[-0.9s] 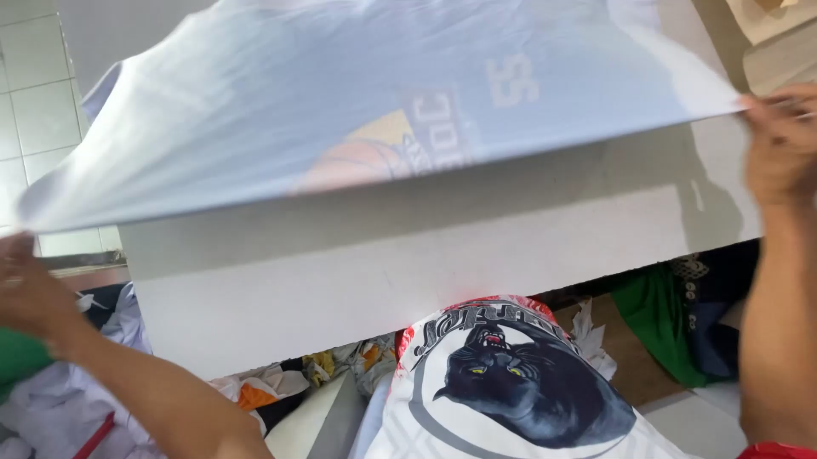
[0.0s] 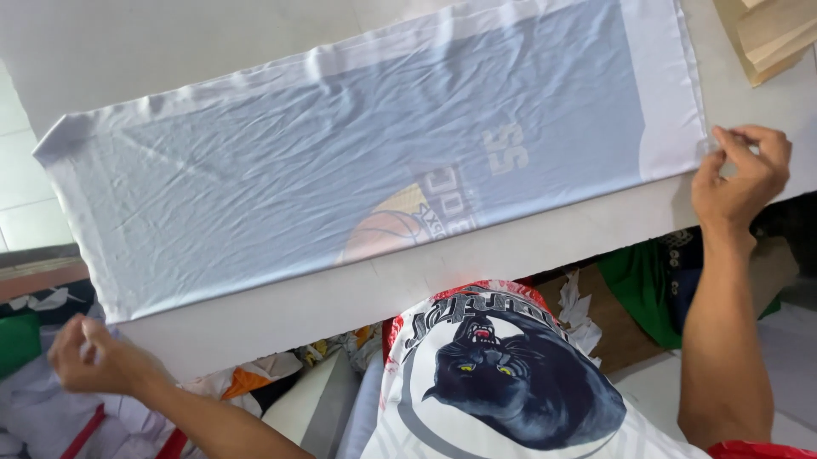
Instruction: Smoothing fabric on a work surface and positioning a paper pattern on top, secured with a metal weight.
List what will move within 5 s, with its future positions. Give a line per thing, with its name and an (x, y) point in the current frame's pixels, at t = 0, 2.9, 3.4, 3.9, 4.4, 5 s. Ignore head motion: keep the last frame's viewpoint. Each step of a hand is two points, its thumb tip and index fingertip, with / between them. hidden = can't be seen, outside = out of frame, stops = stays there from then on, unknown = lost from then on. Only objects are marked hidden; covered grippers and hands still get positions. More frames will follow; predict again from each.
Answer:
light blue printed jersey fabric: (383, 159) (380, 176) (404, 183) (402, 177) (405, 162) (386, 186)
right hand: (727, 151)/(717, 125) (644, 76)/(659, 24) (706, 167)/(727, 143) (712, 165)/(730, 143) (713, 164)/(730, 148) (719, 172)/(729, 147)

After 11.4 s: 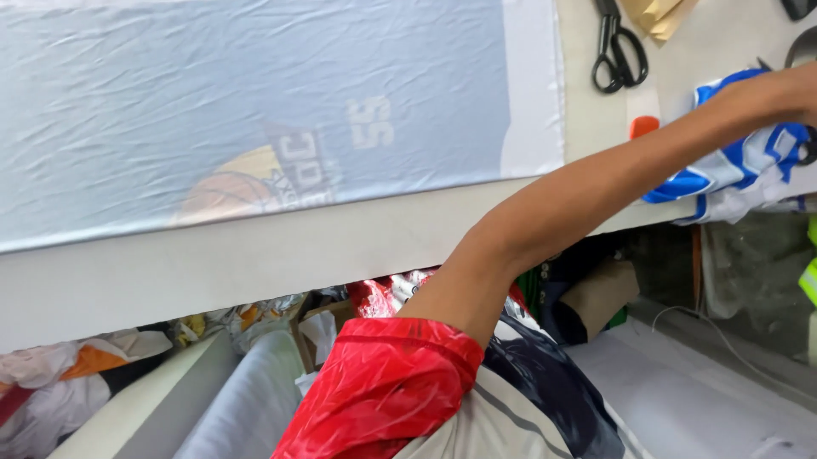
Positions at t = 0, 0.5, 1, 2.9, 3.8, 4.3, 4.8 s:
brown paper pattern marked M M: hidden (603, 229) (351, 125) (216, 147) (240, 141) (279, 138) (265, 142)

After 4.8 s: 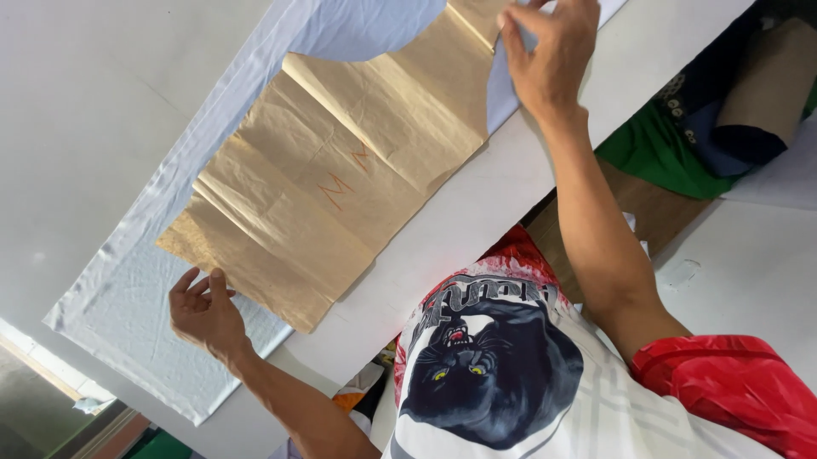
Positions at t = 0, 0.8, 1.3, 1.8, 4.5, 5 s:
brown paper pattern marked M M: (338, 166) (340, 166) (338, 164) (343, 157) (330, 181) (332, 176)
left hand: (215, 270)/(200, 271) (215, 266)/(200, 267) (211, 267)/(198, 269) (201, 260)/(189, 263) (198, 278)/(190, 275) (187, 278)/(186, 279)
right hand: (504, 14)/(504, 17) (493, 54)/(508, 38) (489, 59)/(506, 38) (500, 53)/(500, 26) (458, 78)/(468, 32) unknown

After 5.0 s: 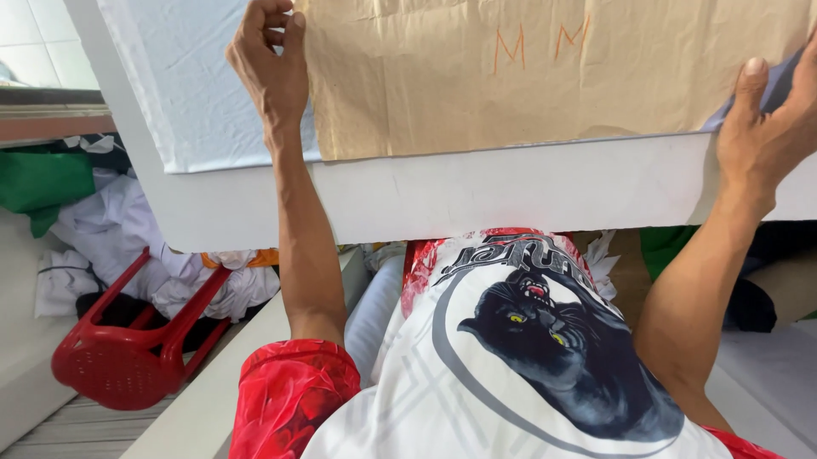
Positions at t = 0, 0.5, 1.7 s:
brown paper pattern marked M M: (530, 45) (531, 46) (544, 25)
left hand: (296, 14)/(294, 14) (298, 21)/(304, 19) (654, 112)/(711, 114)

